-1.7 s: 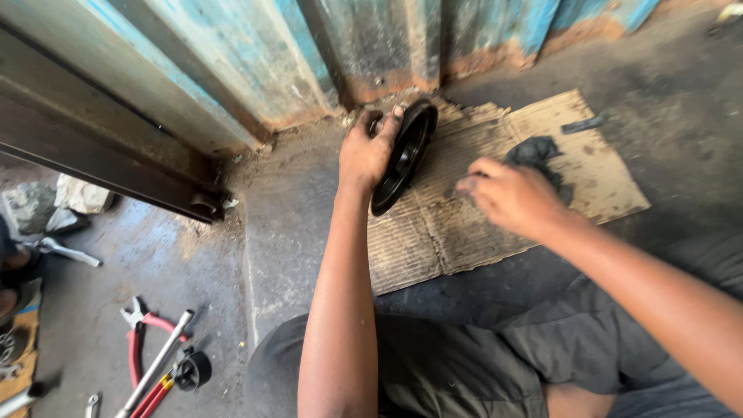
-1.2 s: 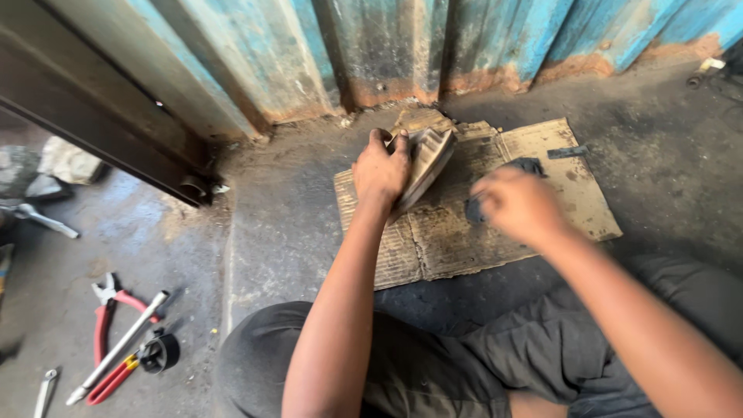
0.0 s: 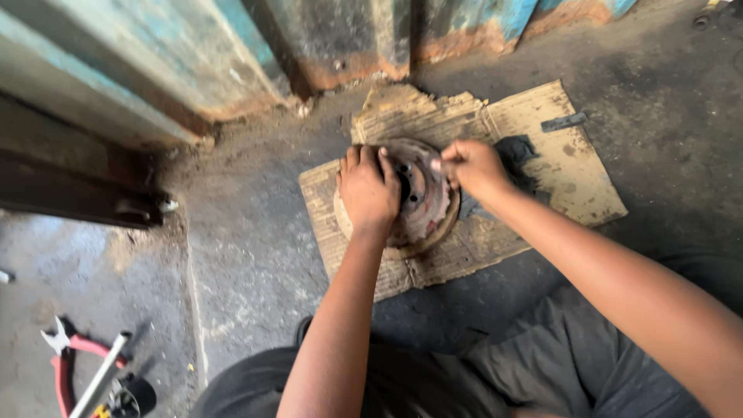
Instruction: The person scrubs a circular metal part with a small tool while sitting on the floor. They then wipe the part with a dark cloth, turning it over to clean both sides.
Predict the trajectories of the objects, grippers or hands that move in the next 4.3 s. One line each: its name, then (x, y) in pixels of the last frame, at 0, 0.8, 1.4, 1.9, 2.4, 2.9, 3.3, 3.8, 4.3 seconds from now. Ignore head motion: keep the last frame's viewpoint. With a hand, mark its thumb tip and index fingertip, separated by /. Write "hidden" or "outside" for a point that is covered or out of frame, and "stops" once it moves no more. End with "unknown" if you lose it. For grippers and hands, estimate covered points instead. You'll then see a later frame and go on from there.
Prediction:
small piece of sandpaper: (442, 166) (426, 155) (429, 179) hidden hidden hidden hidden hidden hidden
left hand: (383, 153)/(375, 158) (380, 156)/(372, 153) (381, 154)/(370, 152) (398, 167)/(385, 145) stops
right hand: (434, 163)/(441, 163) (428, 164)/(435, 170) (428, 185)/(429, 173) (411, 199)/(420, 157) (414, 207)/(420, 160) (407, 182)/(410, 146) (413, 185)/(417, 146) (413, 221)/(426, 166) (412, 182)/(415, 141)

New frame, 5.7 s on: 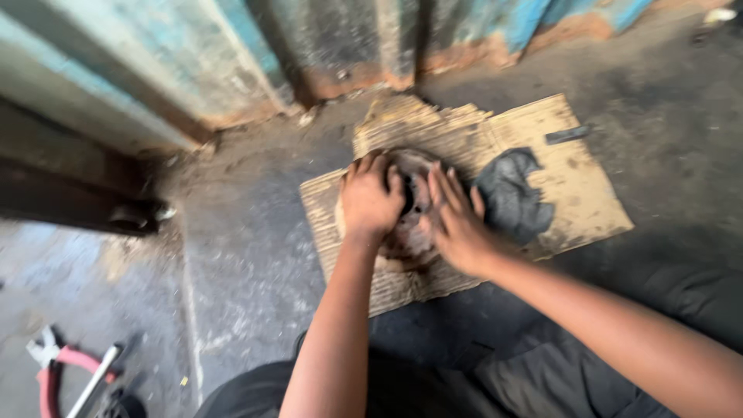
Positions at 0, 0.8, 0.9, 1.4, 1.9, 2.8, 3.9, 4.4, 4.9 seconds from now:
small piece of sandpaper: hidden hidden hidden (424, 160) hidden hidden hidden hidden (446, 193)
right hand: (422, 212)/(429, 166) (407, 206)/(423, 152) (409, 196)/(420, 148) (444, 196)/(419, 157) (436, 202)/(425, 165) (440, 200)/(411, 157) (448, 202)/(426, 159) (440, 194)/(430, 170) (444, 207)/(438, 178)

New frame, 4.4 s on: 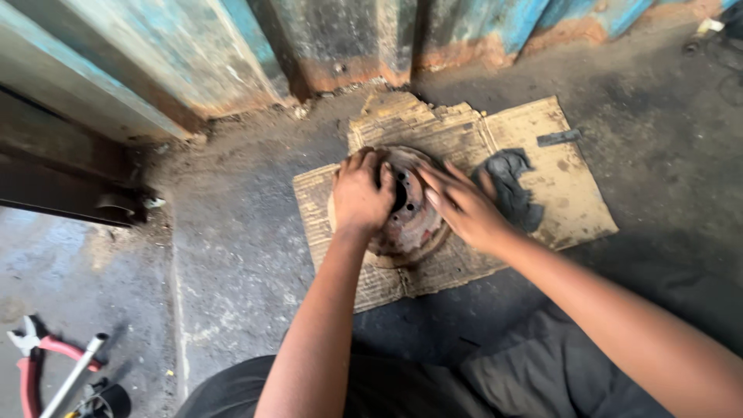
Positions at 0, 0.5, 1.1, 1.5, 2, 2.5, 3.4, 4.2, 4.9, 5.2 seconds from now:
small piece of sandpaper: hidden (440, 193) hidden hidden hidden hidden hidden hidden hidden (427, 213)
right hand: (433, 194)/(423, 170) (438, 206)/(432, 177) (411, 202)/(410, 160) (426, 198)/(418, 167) (438, 230)/(431, 187) (428, 213)/(432, 174) (433, 200)/(427, 178) (422, 225)/(430, 181) (409, 222)/(429, 179) (395, 243)/(433, 194)

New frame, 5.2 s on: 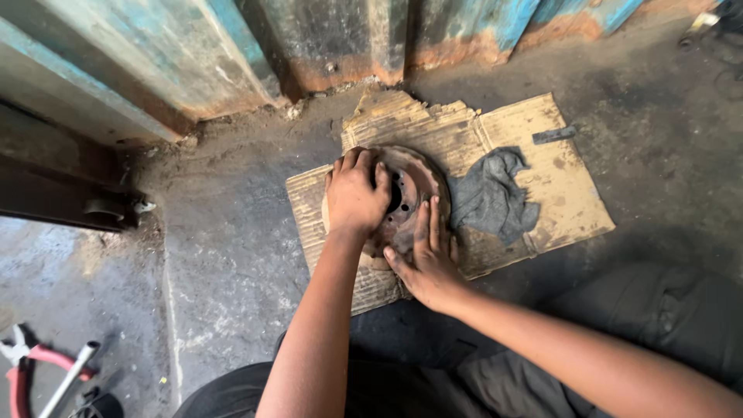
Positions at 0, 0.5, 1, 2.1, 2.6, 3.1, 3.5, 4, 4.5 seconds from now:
rusty round metal brake drum: (388, 208) (391, 209) (390, 214) (369, 214) stops
left hand: (381, 167)/(375, 152) (385, 169)/(376, 157) (387, 201)/(392, 159) (362, 203)/(317, 175) (359, 203)/(320, 175) stops
right hand: (387, 251)/(427, 201) (381, 282)/(412, 238) (404, 231)/(433, 193) (392, 185)/(390, 155) (402, 194)/(392, 169) (405, 217)/(398, 180) (392, 192)/(386, 161) (395, 199)/(390, 165) (403, 203)/(394, 175)

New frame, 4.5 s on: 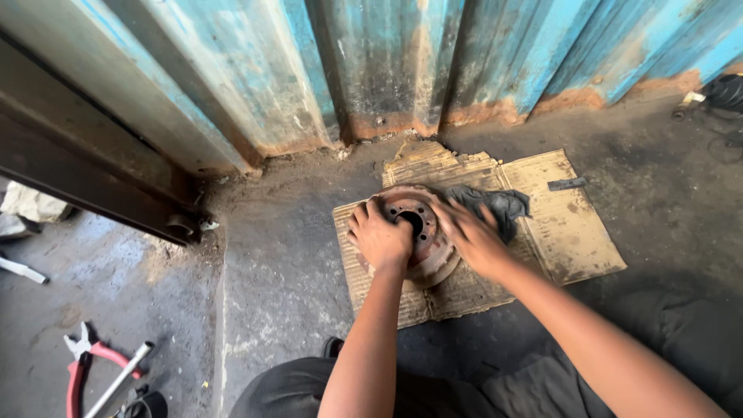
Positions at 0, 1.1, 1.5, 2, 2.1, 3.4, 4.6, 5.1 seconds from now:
right hand: (443, 222)/(433, 200) (450, 233)/(445, 206) (443, 252)/(443, 219) (440, 219)/(436, 200) (435, 208)/(428, 190) (441, 236)/(445, 201) (426, 205)/(417, 189) (432, 216)/(426, 196)

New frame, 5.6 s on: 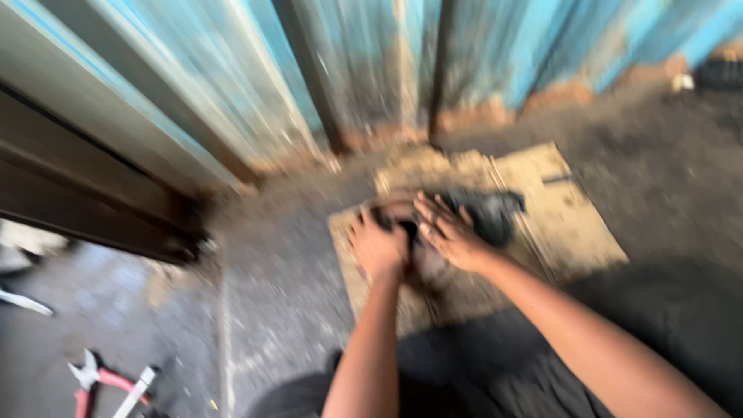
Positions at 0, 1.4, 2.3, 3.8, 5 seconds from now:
left hand: (398, 228)/(368, 211) (395, 229)/(364, 208) (398, 224)/(367, 204) (401, 223)/(400, 187) (388, 208)/(388, 187)
right hand: (423, 229)/(417, 201) (417, 224)/(427, 198) (416, 223)/(431, 192) (439, 273)/(443, 233) (412, 251)/(423, 213)

